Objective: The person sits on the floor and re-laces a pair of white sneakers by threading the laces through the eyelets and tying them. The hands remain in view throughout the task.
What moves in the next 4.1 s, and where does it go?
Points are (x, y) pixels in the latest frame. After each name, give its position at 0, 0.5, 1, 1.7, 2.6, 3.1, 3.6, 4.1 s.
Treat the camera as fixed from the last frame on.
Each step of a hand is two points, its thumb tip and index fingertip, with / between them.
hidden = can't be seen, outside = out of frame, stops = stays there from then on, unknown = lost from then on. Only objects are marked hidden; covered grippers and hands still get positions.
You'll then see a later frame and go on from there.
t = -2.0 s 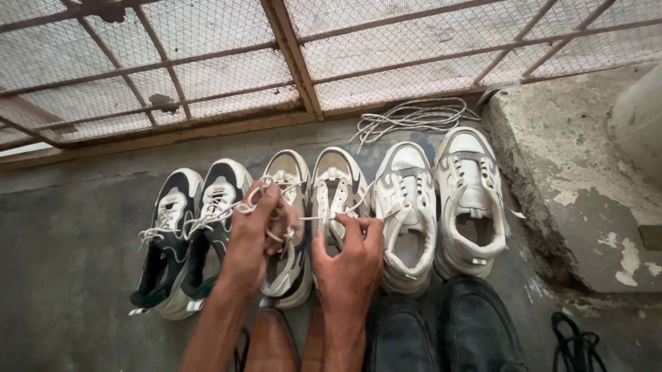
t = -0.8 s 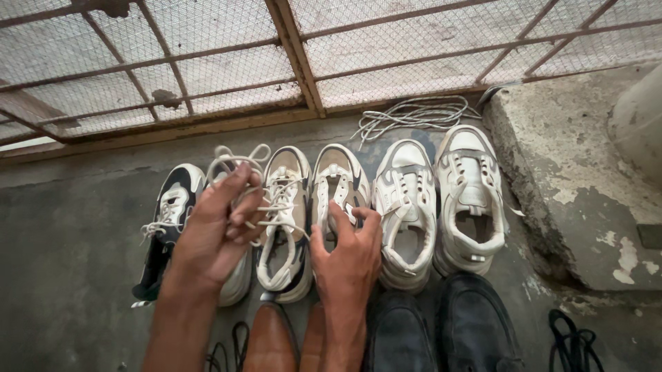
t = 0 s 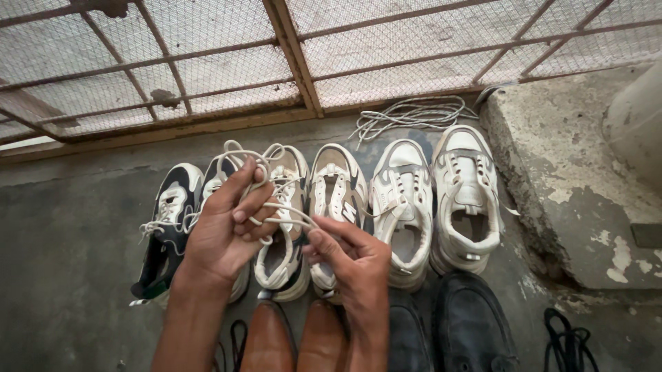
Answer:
white shoelace: (266, 198) (315, 202) (364, 209) (330, 204) (354, 220) (341, 225) (351, 197) (314, 153)
left hand: (245, 164)/(256, 180) (241, 167)/(247, 180) (194, 162)/(200, 175) (261, 142)/(295, 157) (351, 216)/(347, 221) (340, 203)/(338, 215) (303, 192)/(321, 201) (252, 156)/(258, 158)
right hand: (314, 235)/(316, 214) (426, 220)/(430, 211) (555, 254)/(546, 250) (385, 206)/(385, 189) (347, 234)/(358, 181) (337, 223)/(334, 207) (405, 190)/(408, 179) (381, 150)/(381, 143)

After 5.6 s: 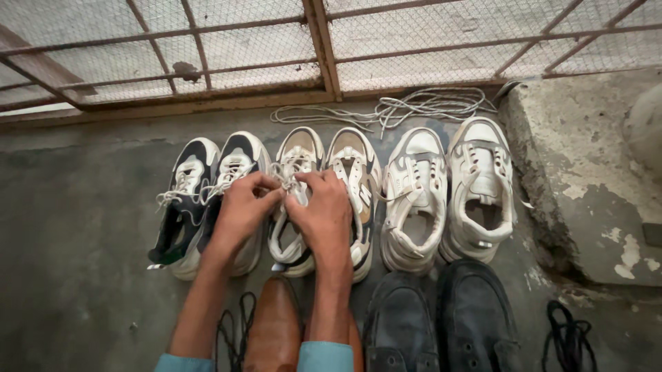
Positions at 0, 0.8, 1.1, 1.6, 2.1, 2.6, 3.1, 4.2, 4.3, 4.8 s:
white shoelace: (291, 180) (272, 187) (261, 185) (260, 187) (268, 189) (257, 196) (246, 196) (227, 180) (233, 179) (264, 186)
left hand: (282, 192)/(279, 187) (272, 183)/(268, 173) (276, 183)/(276, 177) (276, 182)/(274, 172) (277, 193)/(273, 172) (277, 192)/(279, 180) (272, 188)/(273, 182) (230, 124)/(240, 119) (249, 131)/(259, 127) (283, 193)/(282, 179)
right hand: (289, 197)/(299, 176) (314, 166)/(308, 178) (334, 163)/(322, 176) (289, 181)/(298, 188) (313, 183)/(314, 178) (333, 174)/(331, 173) (306, 184)/(305, 177) (283, 190)/(284, 178) (283, 190)/(286, 180) (290, 188)/(298, 185)

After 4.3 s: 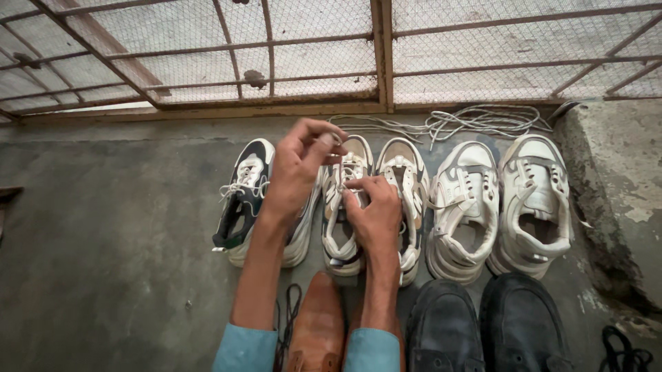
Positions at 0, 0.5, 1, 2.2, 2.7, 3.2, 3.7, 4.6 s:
white shoelace: (346, 170) (353, 183) (353, 179) (349, 178) (352, 177) (342, 178) (345, 177) (352, 179)
left hand: (329, 136)/(338, 133) (343, 197)/(342, 184) (346, 188)/(344, 182) (335, 178)/(335, 173) (345, 172)/(341, 170) (300, 156)/(303, 160) (310, 153)/(287, 123) (341, 185)/(340, 180)
right hand: (346, 193)/(350, 184) (352, 193)/(359, 190) (361, 185)/(363, 181) (363, 186)/(363, 181) (358, 187)/(361, 183) (360, 187)/(363, 178) stops

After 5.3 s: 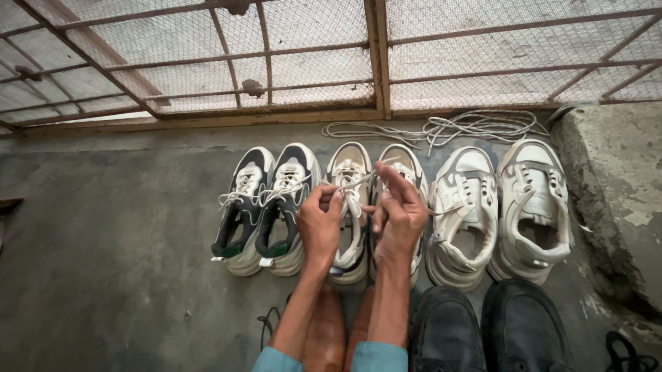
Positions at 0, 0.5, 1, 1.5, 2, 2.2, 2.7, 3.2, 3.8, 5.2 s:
left hand: (338, 192)/(337, 189) (336, 193)/(335, 189) (340, 193)/(338, 191) (282, 159)/(281, 161) (350, 216)/(344, 198) (344, 204)/(336, 196) (321, 200)/(312, 198) (360, 202)/(354, 193) (361, 202)/(355, 199) (341, 200)/(335, 196)
right hand: (385, 196)/(386, 167) (393, 198)/(419, 155) (415, 170)/(437, 176) (354, 204)/(359, 190) (354, 203)/(362, 190) (360, 202)/(365, 192) (366, 199)/(369, 195) stops

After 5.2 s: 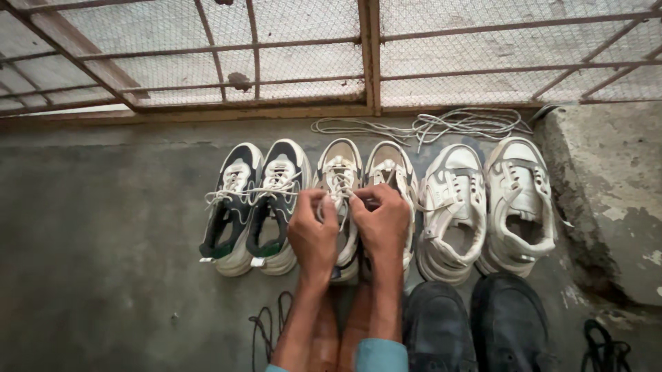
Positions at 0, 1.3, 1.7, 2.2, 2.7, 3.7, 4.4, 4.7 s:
white shoelace: (339, 189) (341, 185) (343, 184) (337, 186) (328, 166) (344, 177) stops
left hand: (328, 196)/(322, 192) (341, 197)/(338, 194) (346, 199)/(342, 186) (306, 193)/(307, 193) (270, 107)/(282, 105) (337, 183)/(333, 182) (328, 177)/(323, 174) (334, 189)/(331, 182)
right hand: (353, 197)/(357, 192) (352, 195)/(356, 189) (353, 195)/(357, 189) (354, 195)/(357, 186) (334, 215)/(332, 203) (353, 192)/(358, 189) (345, 200)/(357, 196) (346, 198)/(357, 197)

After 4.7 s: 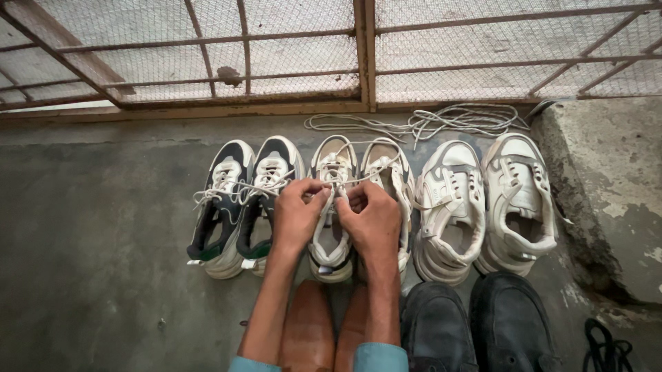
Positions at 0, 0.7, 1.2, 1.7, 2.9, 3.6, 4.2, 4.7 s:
left hand: (327, 190)/(323, 183) (317, 174)/(318, 172) (314, 172)/(315, 169) (316, 173)/(316, 176) (324, 180)/(321, 180) (326, 183)/(320, 183) (327, 188)/(319, 189) (315, 167)/(311, 172)

